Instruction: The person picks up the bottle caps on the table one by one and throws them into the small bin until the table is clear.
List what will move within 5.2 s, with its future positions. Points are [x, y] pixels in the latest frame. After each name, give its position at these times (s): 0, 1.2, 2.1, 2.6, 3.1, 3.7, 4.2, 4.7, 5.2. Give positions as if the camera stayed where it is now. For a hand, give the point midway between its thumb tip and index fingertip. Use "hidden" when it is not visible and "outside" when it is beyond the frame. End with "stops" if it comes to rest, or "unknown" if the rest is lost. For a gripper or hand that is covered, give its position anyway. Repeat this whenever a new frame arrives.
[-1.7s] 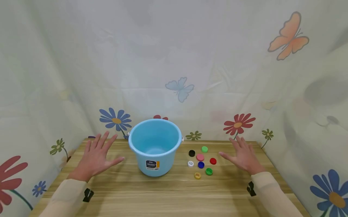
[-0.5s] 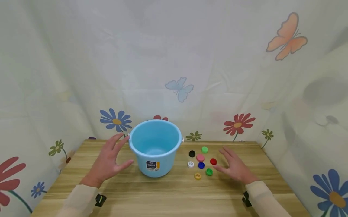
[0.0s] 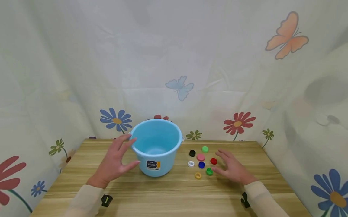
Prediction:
dark green bottle cap: [209, 172] [209, 172] [209, 172] [209, 169] [210, 170] [210, 170] [211, 167] [211, 164] [210, 162]
left hand: [135, 150] [141, 150] [142, 152] stops
right hand: [209, 158] [204, 166] [203, 167] [203, 168] [203, 168] [203, 168] [205, 166] [205, 163] [205, 161]

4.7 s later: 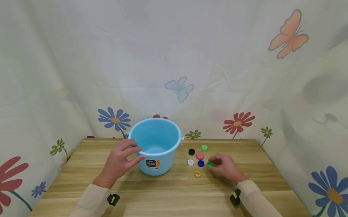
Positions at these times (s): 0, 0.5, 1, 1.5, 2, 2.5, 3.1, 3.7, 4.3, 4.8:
dark green bottle cap: [210, 164] [209, 162] [207, 157] [205, 152] [203, 148] [199, 143] [192, 138] [183, 134] [175, 131] [172, 131]
right hand: [204, 163] [204, 160] [202, 155] [200, 151] [198, 148] [194, 144] [187, 138] [178, 134] [170, 131] [168, 131]

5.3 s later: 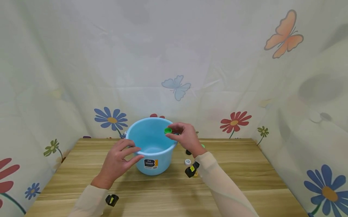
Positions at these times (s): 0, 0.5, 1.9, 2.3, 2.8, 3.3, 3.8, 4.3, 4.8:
right hand: [164, 131] [164, 126] [176, 132] [179, 136] [183, 143] [185, 150] [185, 155] [186, 161] [187, 165]

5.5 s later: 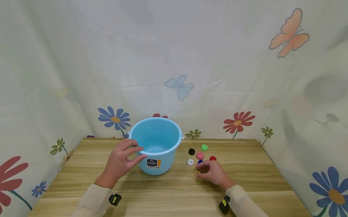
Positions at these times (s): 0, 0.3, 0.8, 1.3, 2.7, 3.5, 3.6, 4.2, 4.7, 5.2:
yellow bottle cap: [197, 173] [198, 174] [198, 173] [198, 173] [196, 164] [191, 148] [191, 146] [185, 133] [177, 129] [174, 128]
right hand: [192, 169] [192, 171] [192, 172] [192, 172] [190, 163] [186, 148] [185, 146] [180, 133] [173, 129] [169, 128]

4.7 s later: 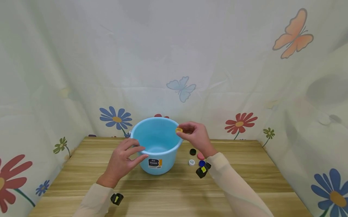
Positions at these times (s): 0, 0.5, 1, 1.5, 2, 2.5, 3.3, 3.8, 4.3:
yellow bottle cap: [179, 130] [175, 129] [173, 130] [173, 130] [172, 130] hidden hidden hidden hidden
right hand: [174, 129] [171, 128] [169, 130] [168, 130] [167, 130] [167, 125] [182, 129] [192, 136] [199, 141]

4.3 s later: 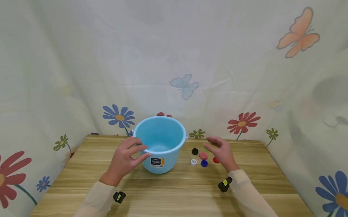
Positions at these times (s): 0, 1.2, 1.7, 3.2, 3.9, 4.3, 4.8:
right hand: [201, 141] [209, 150] [210, 153] [210, 157] stops

